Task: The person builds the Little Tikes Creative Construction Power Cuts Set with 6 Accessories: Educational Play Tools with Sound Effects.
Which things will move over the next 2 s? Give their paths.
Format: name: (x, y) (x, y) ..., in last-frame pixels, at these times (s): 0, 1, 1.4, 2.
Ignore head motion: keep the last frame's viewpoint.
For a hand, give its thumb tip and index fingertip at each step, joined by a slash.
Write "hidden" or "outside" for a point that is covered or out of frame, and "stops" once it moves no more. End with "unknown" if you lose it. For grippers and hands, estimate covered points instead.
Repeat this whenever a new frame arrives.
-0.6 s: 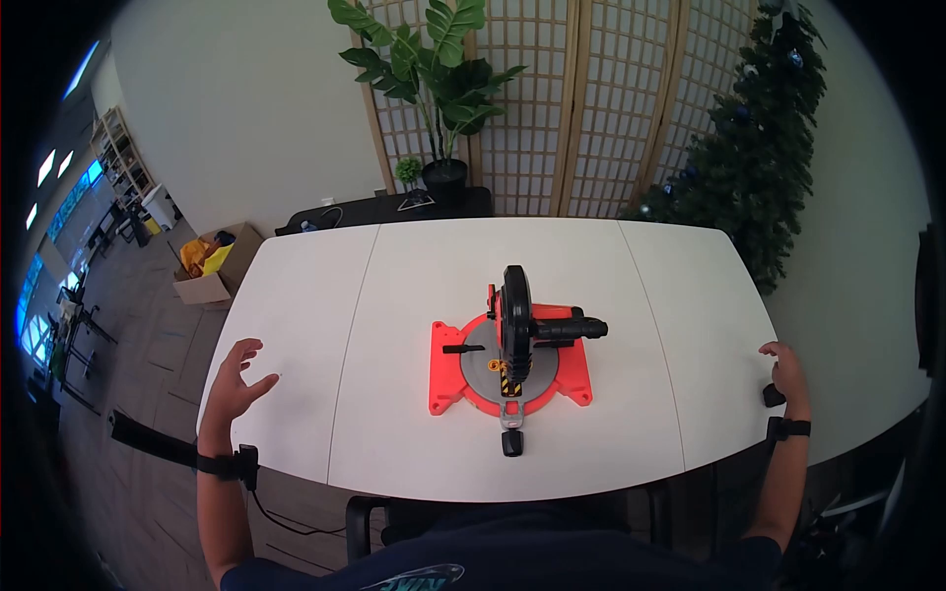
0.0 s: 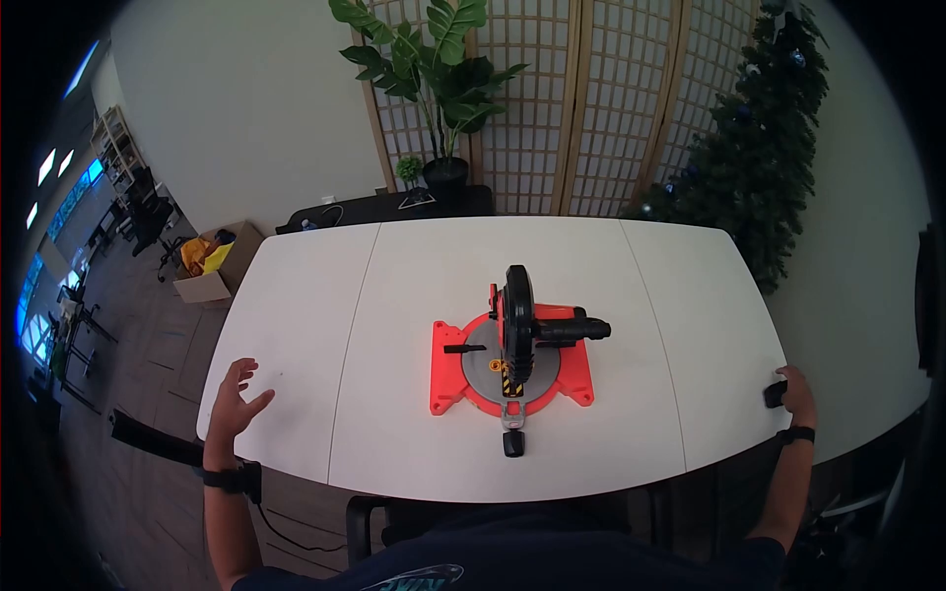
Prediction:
black toy battery pack: (774, 393) (773, 385) (762, 335) (704, 282)
left hand: (272, 391)/(252, 357) (277, 394)/(257, 360) (280, 378)/(263, 338) (317, 325)/(309, 295)
right hand: (788, 392)/(780, 368) (774, 403)/(782, 373) (762, 354)/(774, 329) (712, 325)/(722, 253)

